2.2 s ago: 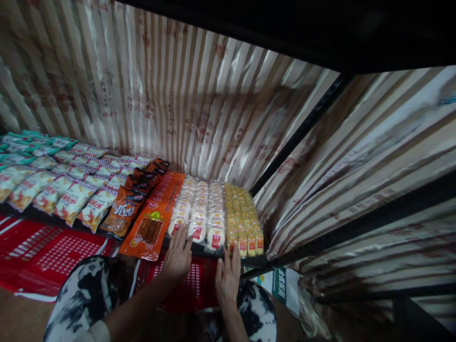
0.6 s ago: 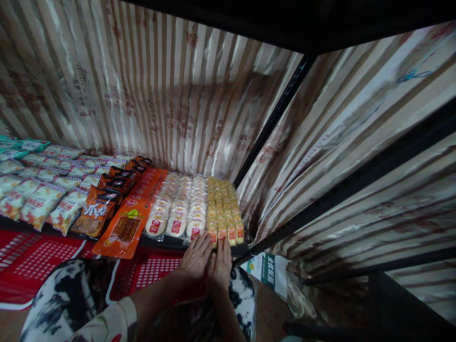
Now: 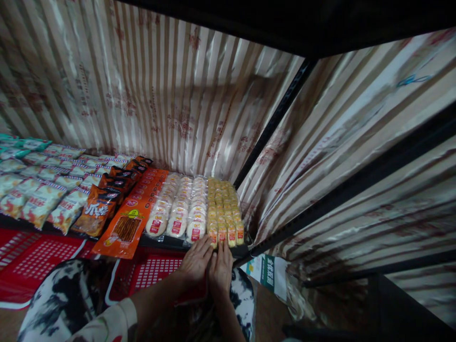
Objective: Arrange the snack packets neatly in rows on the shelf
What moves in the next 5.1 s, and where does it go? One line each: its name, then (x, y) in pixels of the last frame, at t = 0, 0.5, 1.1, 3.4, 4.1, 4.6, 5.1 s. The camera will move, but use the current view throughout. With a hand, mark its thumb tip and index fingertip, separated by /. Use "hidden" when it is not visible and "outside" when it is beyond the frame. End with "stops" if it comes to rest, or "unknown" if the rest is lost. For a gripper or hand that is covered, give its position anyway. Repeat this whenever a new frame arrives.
left hand: (210, 259)/(215, 247) (209, 260)/(214, 249) (206, 262)/(215, 250) (179, 283)/(190, 271) (157, 243)/(163, 231) (172, 250)/(179, 238) (190, 253)/(197, 242)
right hand: (215, 254)/(220, 242) (214, 254)/(219, 240) (223, 249)/(229, 238) (178, 251)/(180, 236) (178, 245)/(180, 230) (183, 249)/(187, 234) (199, 251)/(204, 235)

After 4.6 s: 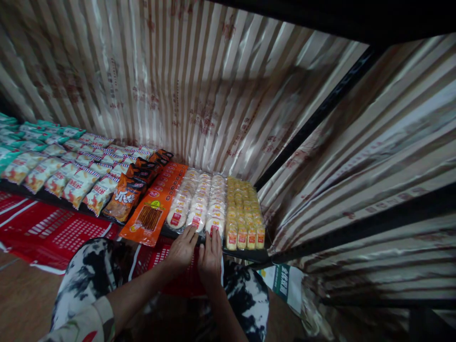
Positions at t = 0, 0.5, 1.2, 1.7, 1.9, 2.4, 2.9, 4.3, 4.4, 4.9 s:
left hand: (192, 245)/(198, 234) (209, 251)/(216, 240) (214, 253)/(220, 243) (224, 258)/(233, 247) (225, 258)/(233, 247) (225, 258)/(234, 246) (228, 258)/(235, 245) (184, 234)/(190, 221) (182, 233)/(187, 218) (187, 232)/(188, 216)
right hand: (203, 246)/(206, 231) (219, 250)/(225, 235) (223, 254)/(229, 238) (238, 252)/(241, 239) (241, 251)/(246, 239) (247, 237)/(259, 232) (241, 237)/(254, 227) (225, 234)/(234, 219) (216, 231)/(222, 216) (194, 225)/(199, 212)

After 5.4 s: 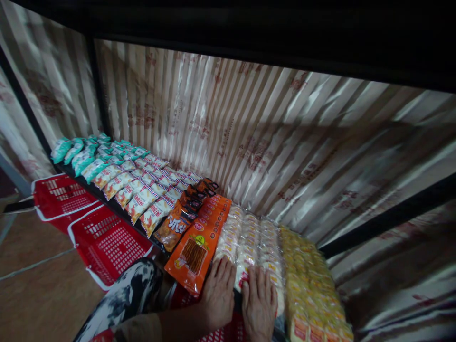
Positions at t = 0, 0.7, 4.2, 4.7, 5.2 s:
left hand: (237, 292)/(236, 268) (182, 239)/(178, 219) (184, 229)/(173, 212) (184, 227)/(172, 211) (184, 231)/(173, 213)
right hand: (243, 287)/(252, 268) (202, 220)/(207, 214) unknown

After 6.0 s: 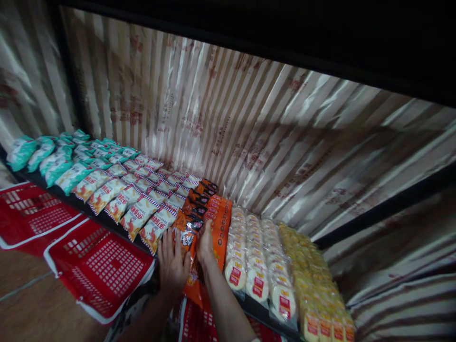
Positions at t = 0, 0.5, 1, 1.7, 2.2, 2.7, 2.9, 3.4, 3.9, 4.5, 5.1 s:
left hand: (187, 250)/(179, 232) (184, 253)/(181, 234) (180, 255)/(179, 236) (158, 249)/(159, 232) (143, 241)/(149, 224) (126, 247)/(135, 228) (102, 258)/(116, 235) (53, 213)/(73, 192) (48, 183)/(62, 170) (36, 185)/(52, 172) (16, 182)/(35, 173)
right hand: (211, 219)/(200, 212) (209, 231)/(199, 223) unknown

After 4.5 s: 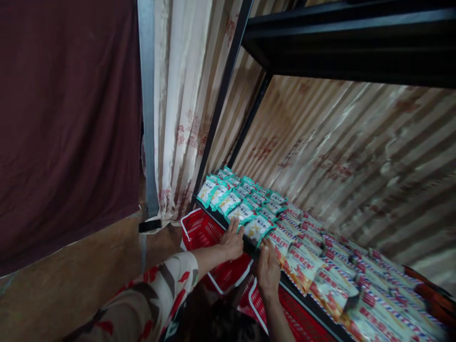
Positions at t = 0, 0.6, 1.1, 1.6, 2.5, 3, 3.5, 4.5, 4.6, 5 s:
left hand: (242, 245)/(243, 227) (227, 236)/(229, 225) (237, 229)/(240, 216) (247, 222)/(246, 208) (238, 223)/(239, 209) (234, 219)/(233, 205) (230, 209)/(228, 197) (221, 199)/(221, 188) (221, 198)/(221, 187) (217, 193)/(215, 183)
right hand: (266, 248)/(261, 239) (270, 237)/(265, 229) (249, 225)/(248, 221) (246, 223)/(246, 214) (239, 226)/(241, 217) (241, 225)/(242, 215) (244, 223)/(244, 210) (242, 226)/(241, 216) (242, 226)/(241, 215) (231, 194)/(231, 190)

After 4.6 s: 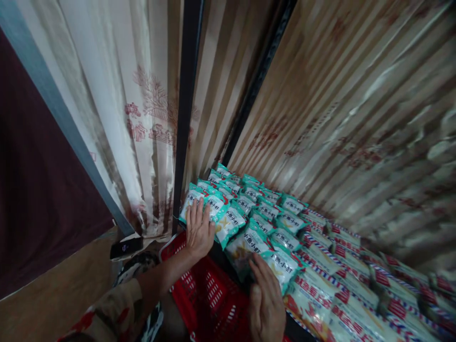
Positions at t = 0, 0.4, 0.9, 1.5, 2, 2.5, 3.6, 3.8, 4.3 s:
teal and white snack packet: (280, 269) (280, 269) (280, 269) (280, 269) (281, 275) (277, 277) (275, 285) stops
left hand: (212, 222)/(211, 204) (206, 216)/(201, 198) (205, 216)/(201, 199) (243, 274)/(258, 258) (251, 280)/(260, 260) (291, 318)/(300, 294) outside outside outside
right hand: (252, 285)/(248, 262) (227, 222)/(228, 210) (219, 200)/(218, 197) (270, 264)/(270, 248) (276, 279)/(270, 258) (312, 294)/(301, 270) outside outside unknown

